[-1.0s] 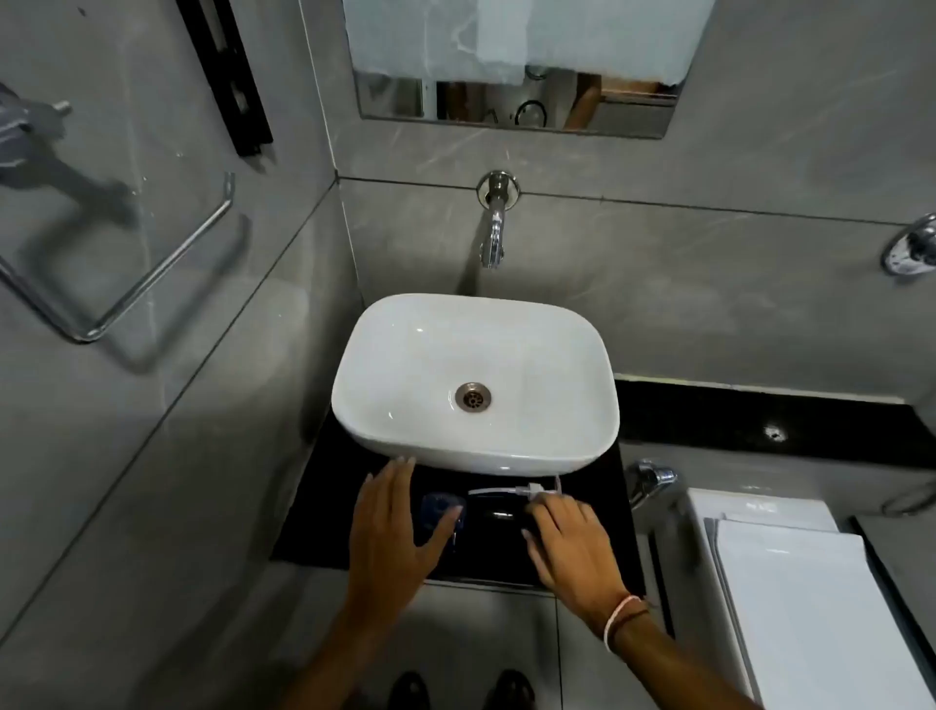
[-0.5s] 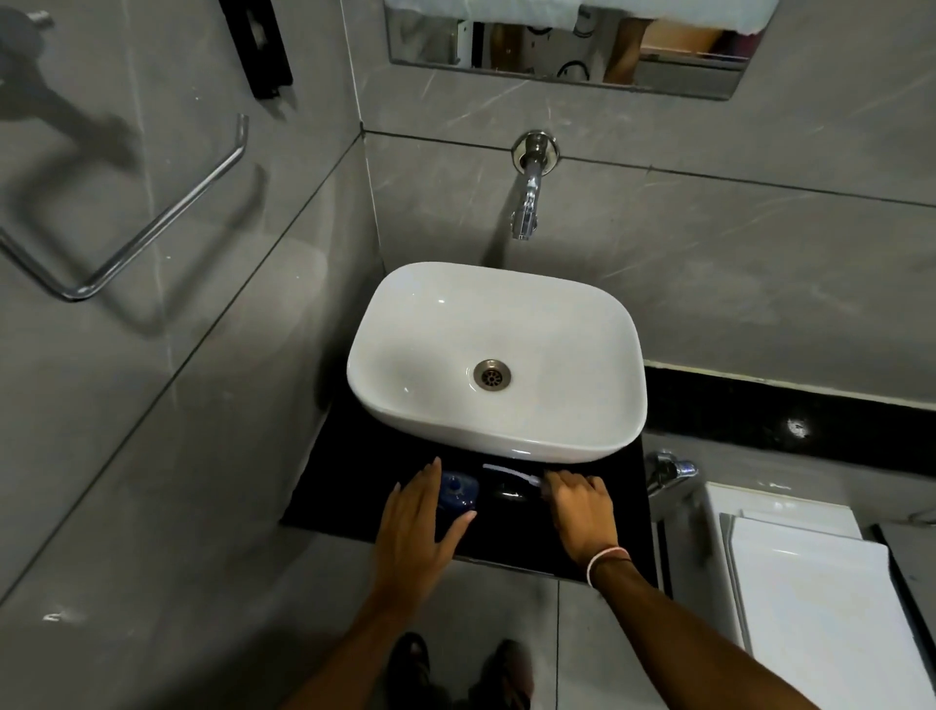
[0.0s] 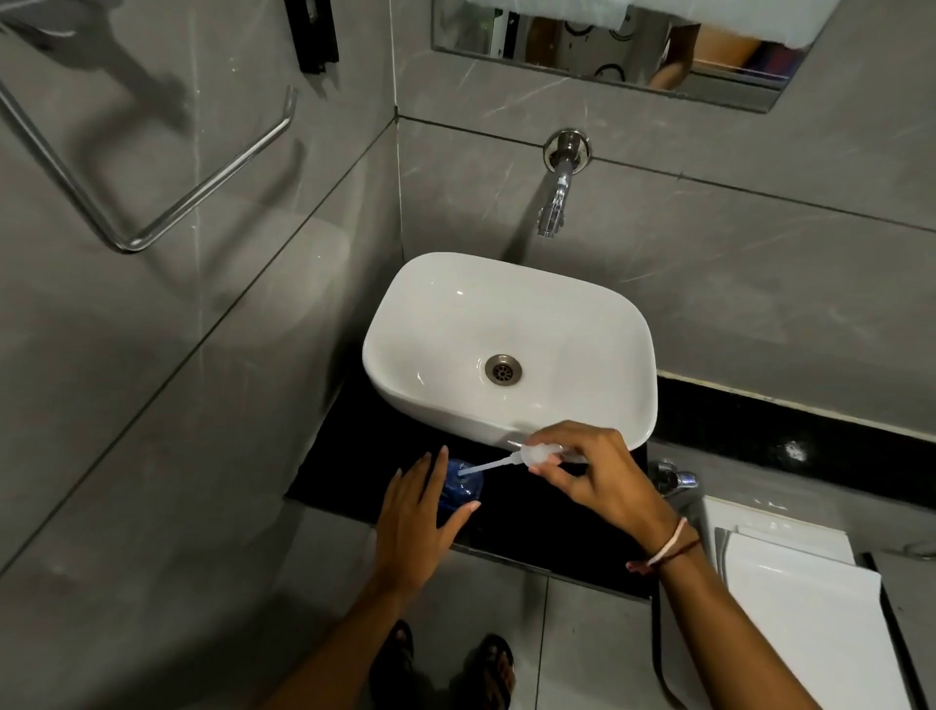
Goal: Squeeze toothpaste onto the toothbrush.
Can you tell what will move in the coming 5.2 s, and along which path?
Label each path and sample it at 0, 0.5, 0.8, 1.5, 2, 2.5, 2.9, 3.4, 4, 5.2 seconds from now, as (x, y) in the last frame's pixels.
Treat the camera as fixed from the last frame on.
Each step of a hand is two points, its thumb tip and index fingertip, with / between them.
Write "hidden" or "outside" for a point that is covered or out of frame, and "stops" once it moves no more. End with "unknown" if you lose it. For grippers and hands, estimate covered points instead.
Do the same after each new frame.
white pump dispenser head with tube: (529, 457) (472, 465) (459, 471) stops
right hand: (535, 465)/(527, 444) (481, 462)/(463, 458) (470, 472)/(457, 461) (462, 491)/(473, 471) (459, 489)/(463, 452) (452, 487)/(458, 450) (449, 483)/(452, 450) (456, 472)/(449, 461) (450, 477)/(452, 467) (486, 498)/(486, 455)

